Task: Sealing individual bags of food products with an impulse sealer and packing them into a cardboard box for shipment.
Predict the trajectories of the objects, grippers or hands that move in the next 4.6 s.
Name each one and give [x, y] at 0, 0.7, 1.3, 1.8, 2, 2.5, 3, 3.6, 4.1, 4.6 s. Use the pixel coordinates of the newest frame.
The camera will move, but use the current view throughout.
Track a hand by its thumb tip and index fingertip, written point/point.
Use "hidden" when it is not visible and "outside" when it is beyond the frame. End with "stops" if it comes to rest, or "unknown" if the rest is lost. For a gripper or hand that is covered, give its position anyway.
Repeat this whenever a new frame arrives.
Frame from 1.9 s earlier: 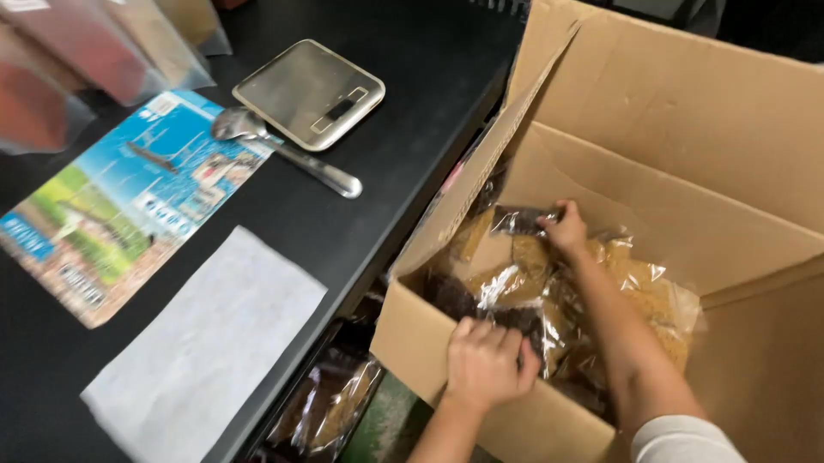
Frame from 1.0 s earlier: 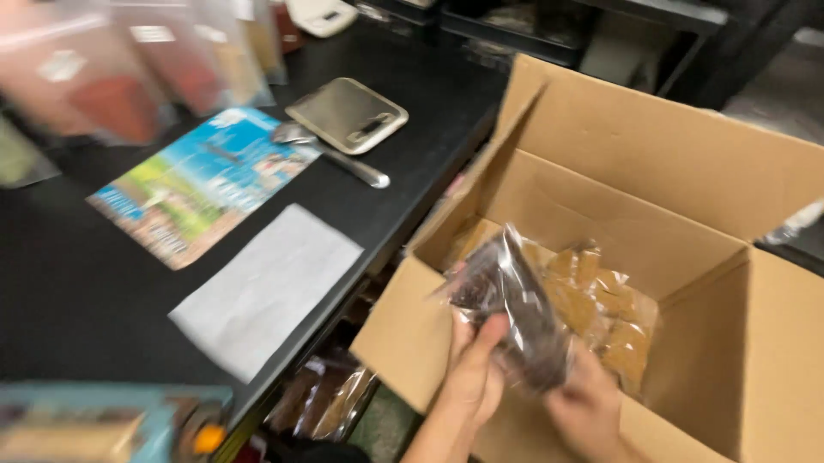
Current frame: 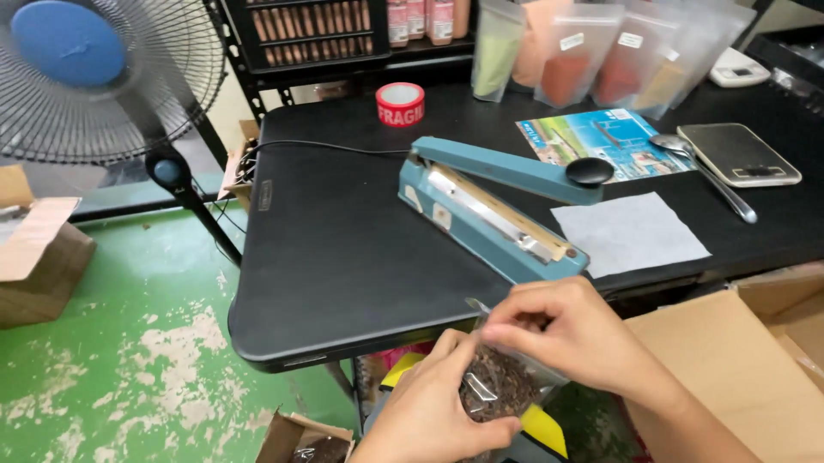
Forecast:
large cardboard box: [734, 373] [734, 373] [734, 373] [734, 373] [734, 373] [734, 373] [734, 373] outside outside outside
clear bag of dark spices: [500, 383] [399, 373] [411, 383] [300, 330] [360, 330] [343, 320] [387, 262] hidden hidden hidden
left hand: [517, 420]/[501, 341] [450, 371]/[425, 321] [449, 386]/[437, 323] [330, 354]/[287, 310] [356, 355]/[352, 337] [385, 333]/[389, 323] [387, 292]/[403, 274] [805, 414]/[804, 407] [813, 408]/[793, 402] [811, 409]/[790, 405]
right hand: [484, 333]/[489, 338] [451, 308]/[439, 298] [444, 317]/[408, 305] [421, 249]/[423, 211] [420, 260]/[377, 287] [441, 317]/[448, 250] [452, 291]/[456, 262] outside [758, 389]/[763, 362] [728, 397]/[731, 344]

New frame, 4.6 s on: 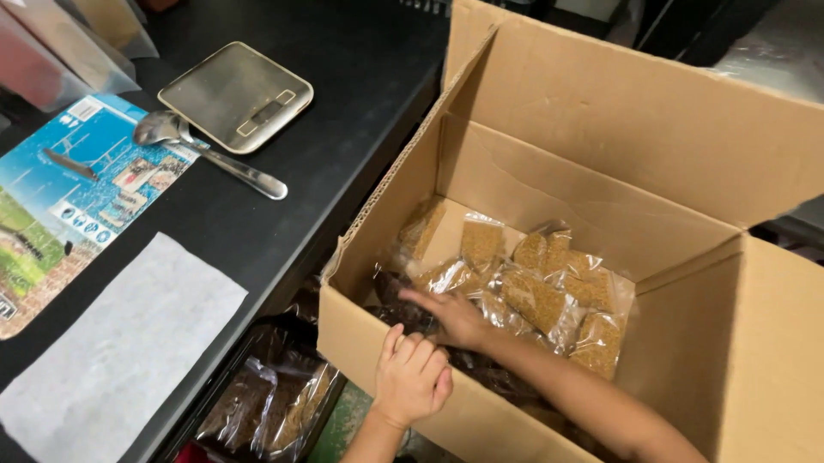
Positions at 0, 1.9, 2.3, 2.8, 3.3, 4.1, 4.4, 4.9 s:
large cardboard box: [560, 257] [558, 286] stops
clear bag of dark spices: hidden hidden outside outside outside [488, 341] [481, 329] [500, 355]
clear bag of dark spices: hidden hidden hidden hidden hidden [536, 392] [546, 352] [574, 389]
left hand: [448, 367]/[441, 362] outside unknown
right hand: [430, 336]/[400, 293] outside outside outside outside [542, 423]/[511, 354] [541, 390]/[526, 320] [561, 425]/[573, 399]

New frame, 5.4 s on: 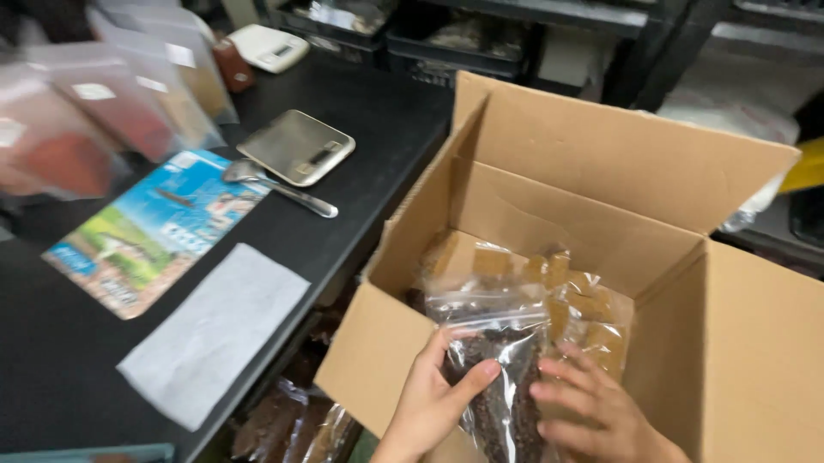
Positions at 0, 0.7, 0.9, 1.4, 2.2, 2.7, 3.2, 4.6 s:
large cardboard box: [566, 289] [566, 289] [566, 289] [566, 289] [562, 269] [540, 255] [551, 258] outside
clear bag of dark spices: [496, 373] outside outside outside hidden hidden hidden hidden
clear bag of dark spices: [521, 392] outside outside outside stops
clear bag of dark spices: hidden hidden hidden hidden [468, 319] [442, 248] [426, 294] outside
clear bag of dark spices: [430, 298] [430, 298] [430, 298] [430, 298] [430, 298] [430, 298] [418, 305] outside
left hand: [495, 364]/[483, 337] outside outside outside [470, 330]/[463, 309] [452, 334]/[438, 322] [452, 336]/[441, 322] outside
right hand: [564, 455]/[552, 431] outside outside [273, 451]/[268, 434] [475, 342]/[478, 299] [453, 243]/[460, 242] [426, 323]/[441, 317] outside

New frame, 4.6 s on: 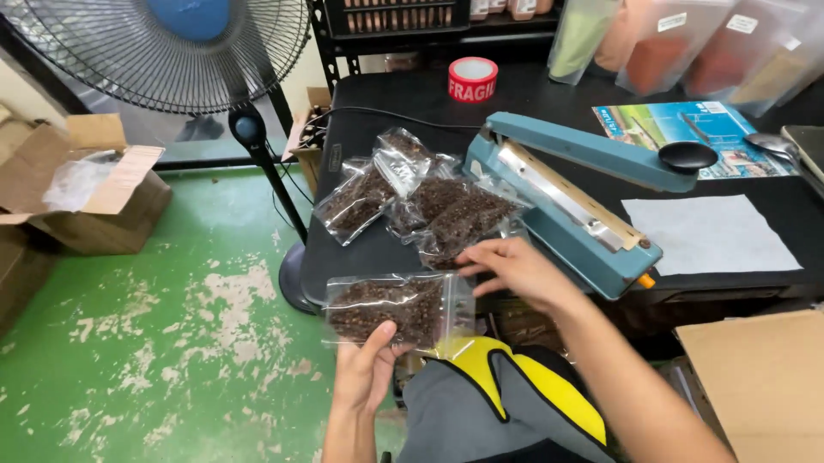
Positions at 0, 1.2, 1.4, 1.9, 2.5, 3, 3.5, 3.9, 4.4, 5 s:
clear bag of dark spices: [393, 310] [523, 226] [525, 227] [527, 235] [532, 236] [536, 239] [531, 242] [532, 242] [529, 241] [527, 246]
left hand: [392, 325]/[376, 296] [537, 232]/[500, 227] [538, 231]/[497, 229] [538, 241]/[498, 237] [542, 239]/[503, 236] [545, 243]/[504, 239] [535, 252]/[502, 247] [534, 251]/[501, 247] [533, 250]/[501, 246] [536, 255]/[487, 230]
right hand: [469, 252]/[456, 260] [659, 124]/[638, 135] [609, 162]/[596, 155] [622, 214]/[593, 181] [626, 201]/[606, 170] [628, 202]/[609, 166] [631, 208]/[599, 175] [631, 209]/[598, 176] [629, 211]/[598, 174] [627, 209]/[623, 209]

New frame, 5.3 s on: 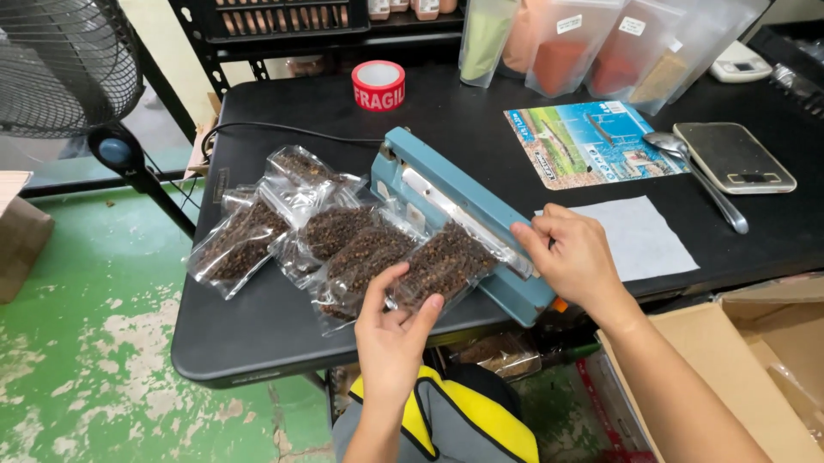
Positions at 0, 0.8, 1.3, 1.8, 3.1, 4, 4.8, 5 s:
teal impulse sealer: [463, 224] [480, 231] [484, 244] [474, 234] stops
clear bag of dark spices: [332, 231] [332, 231] [332, 231] [332, 231] [332, 231] [332, 231] [436, 255] [439, 255]
clear bag of dark spices: [442, 266] [494, 411] outside stops
clear bag of dark spices: [364, 266] [364, 266] [427, 263] [433, 257] [433, 258] [456, 290] [470, 447] [470, 447]
left hand: [436, 298]/[412, 269] [449, 370]/[421, 309] [408, 306]/[411, 272] [420, 295]/[420, 259] [419, 296]/[418, 261] [444, 346]/[441, 300] [431, 294]/[420, 264] [435, 292]/[423, 261]
right hand: [518, 225]/[553, 257] [531, 199]/[561, 232] [506, 158]/[558, 224] [513, 199]/[550, 248] [519, 218]/[546, 261] [527, 202]/[554, 242] [522, 189]/[546, 235] [522, 202]/[547, 247]

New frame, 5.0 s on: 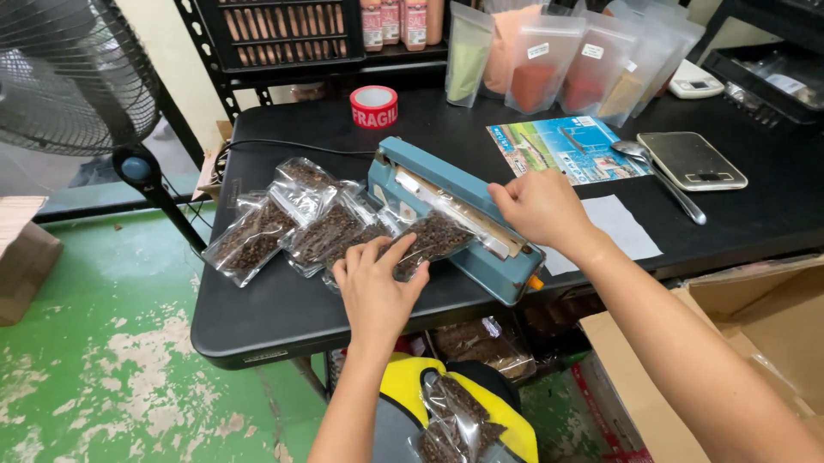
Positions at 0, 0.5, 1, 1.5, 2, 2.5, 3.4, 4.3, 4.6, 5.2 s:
clear bag of dark spices: [358, 246] [358, 246] [358, 246] [358, 246] [358, 246] [358, 246] [358, 246] [430, 241] stops
clear bag of dark spices: [427, 240] [427, 239] [428, 240] [427, 241] [427, 240] [431, 250] [471, 433] stops
left hand: [424, 267]/[413, 241] [423, 269]/[412, 243] [421, 269]/[411, 245] [422, 269]/[411, 245] [421, 271]/[410, 246] [427, 289]/[405, 252] [434, 372]/[428, 328] [424, 275]/[411, 252] stops
right hand: [495, 188]/[518, 225] [496, 198]/[516, 235] [496, 200]/[518, 235] [496, 200]/[516, 235] [497, 201]/[519, 236] [503, 199]/[526, 235] [504, 187]/[528, 221] [502, 189]/[515, 220] [501, 203]/[518, 235] [501, 204]/[522, 236]

